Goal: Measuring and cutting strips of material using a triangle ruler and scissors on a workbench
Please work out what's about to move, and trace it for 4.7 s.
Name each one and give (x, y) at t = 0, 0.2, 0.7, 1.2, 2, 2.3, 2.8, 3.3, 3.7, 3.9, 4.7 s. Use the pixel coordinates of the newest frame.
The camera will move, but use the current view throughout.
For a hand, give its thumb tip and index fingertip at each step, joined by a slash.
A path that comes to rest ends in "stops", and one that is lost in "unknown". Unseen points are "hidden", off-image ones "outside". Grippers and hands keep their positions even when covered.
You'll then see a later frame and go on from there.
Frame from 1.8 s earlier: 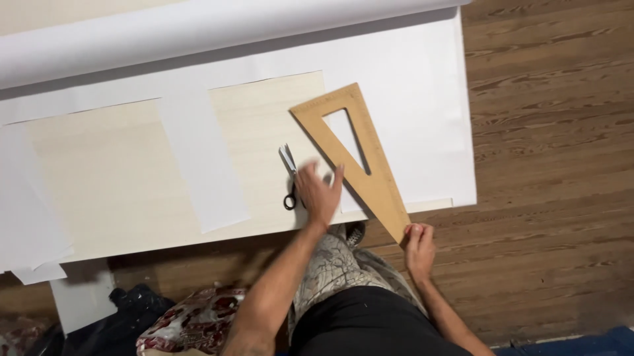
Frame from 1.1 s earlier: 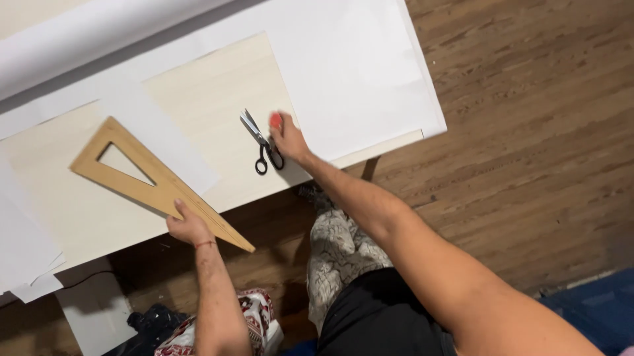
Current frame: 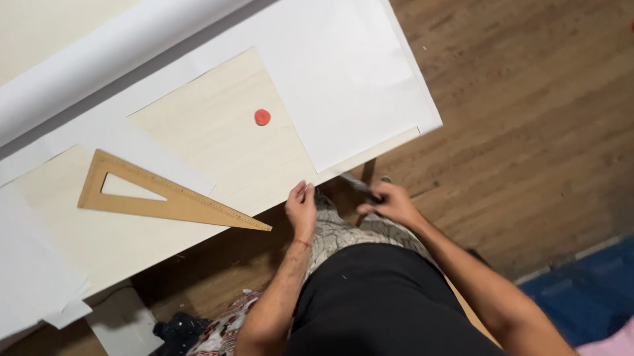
black-handled scissors: (365, 190) (404, 186) (397, 184) (387, 178) (384, 172) (383, 171) (382, 168) (378, 160) (373, 153) (371, 149) (359, 128)
left hand: (311, 186)/(303, 182) (325, 163)/(310, 168) (359, 149)/(360, 157) (362, 150)/(361, 157) (363, 149)/(359, 156) (363, 150)/(359, 156) (362, 150)/(360, 157) (363, 150)/(361, 157) (362, 149)/(360, 156) (362, 148)/(361, 155) (358, 155)/(360, 164)
right hand: (360, 212)/(379, 201) (398, 200)/(408, 217) (387, 190)/(405, 216) (378, 190)/(397, 210) (374, 185)/(395, 205) (375, 185)/(396, 204) (373, 180)/(395, 199) (368, 173)/(388, 193) (362, 165)/(384, 184) (359, 160)/(381, 181) (349, 140)/(371, 160)

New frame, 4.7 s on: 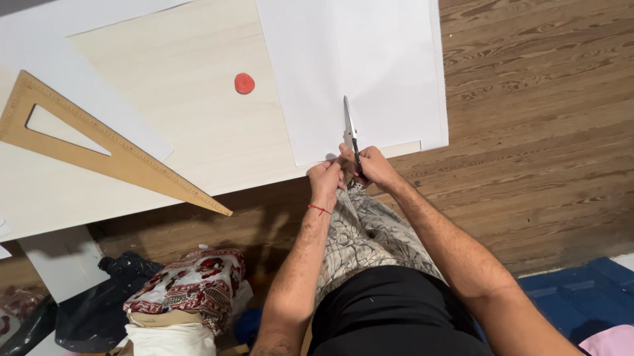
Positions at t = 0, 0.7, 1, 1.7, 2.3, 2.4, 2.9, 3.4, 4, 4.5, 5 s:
black-handled scissors: (354, 136) (349, 106) (348, 93) (343, 58) (338, 26) (339, 21) (335, 4) outside outside outside outside
strip of white material: hidden hidden hidden hidden hidden hidden hidden hidden (313, 70) (315, 36) (311, 32)
left hand: (345, 156)/(345, 166) (347, 157)/(348, 162) (350, 153)/(349, 161) (352, 151)/(350, 161) (350, 148)/(350, 161) (351, 148)/(351, 160) (351, 145)/(349, 162) (352, 147)/(350, 163) (363, 147)/(331, 99) (332, 109)/(333, 100) (322, 105)/(325, 94)
right hand: (338, 146)/(357, 175) (334, 116)/(354, 146) (333, 102)/(353, 132) (327, 66)/(346, 100) (324, 35)/(345, 71) (323, 31)/(344, 67) (317, 13)/(340, 52) (323, 5)/(343, 45) outside outside outside

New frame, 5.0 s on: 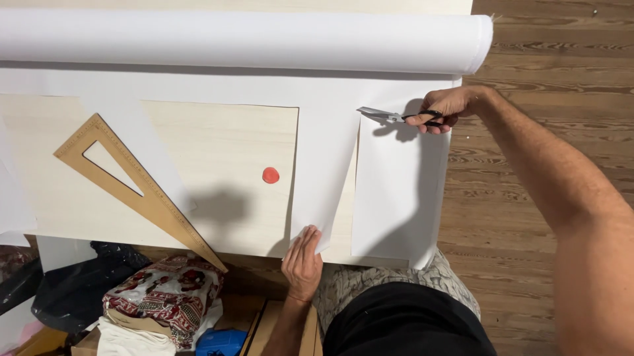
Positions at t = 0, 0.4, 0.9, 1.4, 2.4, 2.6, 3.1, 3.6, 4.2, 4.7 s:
black-handled scissors: (399, 118) (396, 121) (383, 141) (358, 137) (387, 115) (389, 111) (390, 110) (390, 109) (389, 108) (376, 109)
right hand: (408, 124)/(425, 132) (408, 124)/(418, 138) (398, 141)/(393, 166) (352, 146)/(352, 167) (396, 134)/(413, 132) (397, 131)/(418, 126) (400, 129)/(420, 122) (402, 129)/(425, 119) (401, 128)/(421, 119) (385, 131)/(406, 122)

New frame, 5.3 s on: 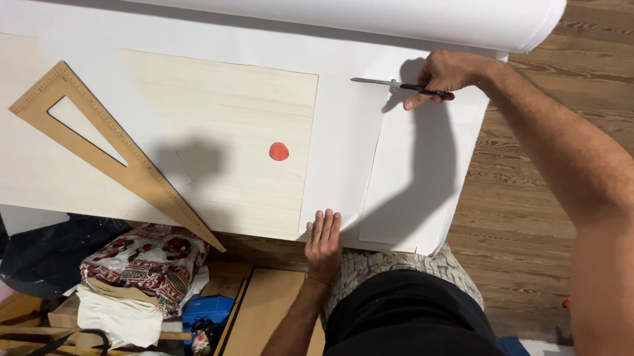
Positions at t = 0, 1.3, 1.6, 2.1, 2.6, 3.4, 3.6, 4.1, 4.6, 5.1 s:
wooden triangle ruler: (116, 151) (116, 151) (116, 151) (116, 151) (116, 151) (116, 151) (89, 129) outside (373, 170) (383, 184)
black-handled scissors: (399, 85) (358, 77) (354, 75) (407, 136) (315, 190) (295, 202) (288, 195) (269, 186) stops
strip of white material: (343, 155) (344, 152) (343, 156) (218, 195) (76, 94) (99, 113) stops
left hand: (331, 226)/(338, 215) (332, 231)/(336, 212) (328, 231)/(332, 219) (121, 258)/(114, 242) (115, 178)/(106, 165) (138, 216)/(91, 210) (149, 221)/(141, 224) (121, 297)/(131, 296) (363, 283)/(362, 285) (383, 293)/(386, 295)
right hand: (406, 110)/(433, 103) (364, 101)/(383, 94) (359, 103)/(380, 98) (410, 178)/(422, 175) (299, 232)/(314, 232) (286, 234)/(297, 230) (280, 228)/(288, 224) (314, 274)/(321, 259) (389, 289)/(379, 278) (394, 265)/(387, 263)

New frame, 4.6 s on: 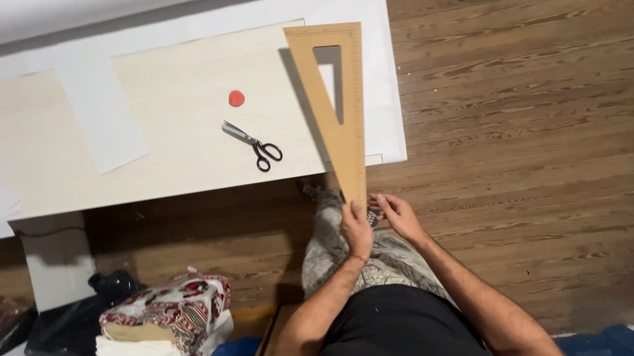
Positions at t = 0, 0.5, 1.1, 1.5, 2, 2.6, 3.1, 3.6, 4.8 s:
wooden triangle ruler: (335, 109) (351, 123) (347, 110) (347, 109) (353, 106) (351, 105) (352, 106) (346, 95) (346, 95)
left hand: (353, 202)/(356, 211) (377, 207)/(384, 214) (318, 110)/(308, 98) (313, 59)/(294, 35) (321, 49)/(299, 21) (316, 39)/(291, 12) (316, 41)/(295, 18) (331, 56)/(307, 18) (330, 57)/(308, 19)
right hand: (378, 195)/(370, 196) (384, 185)/(379, 191) (371, 177)/(370, 186) (372, 170)/(372, 179) (376, 164)/(375, 174) (378, 170)/(378, 182) (377, 176)/(377, 190) (390, 148)/(386, 176) (392, 146)/(388, 170)

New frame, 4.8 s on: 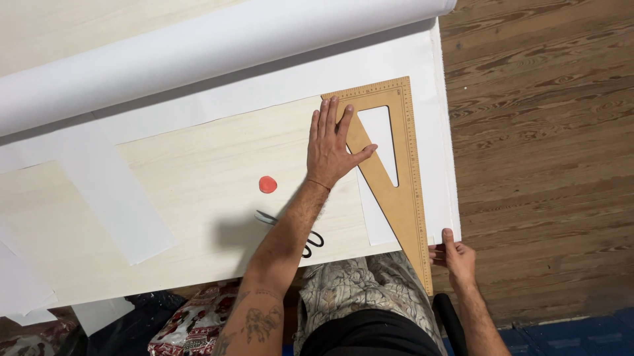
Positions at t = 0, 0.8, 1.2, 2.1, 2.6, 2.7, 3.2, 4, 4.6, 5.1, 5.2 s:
round red tailor's chalk: (267, 184) (267, 184) (267, 184) (329, 135) (371, 102) (428, 80) (444, 128) (444, 125) (444, 123) (439, 97) (404, 77)
left hand: (377, 145)/(351, 106) (386, 156)/(355, 111) (381, 155)/(352, 114) (391, 172)/(358, 122) (381, 158)/(350, 112) (382, 155)/(348, 103) (381, 144)/(346, 93) (381, 138)/(348, 87) stops
right hand: (442, 226)/(437, 248) (443, 231)/(429, 242) (444, 231)/(430, 243) (272, 189)/(258, 188) (365, 112)/(366, 94) (420, 82)/(432, 70) (449, 126)/(459, 124) (452, 124)/(459, 125) (451, 124)/(459, 124) (439, 96)/(448, 91) (403, 82)/(412, 73)

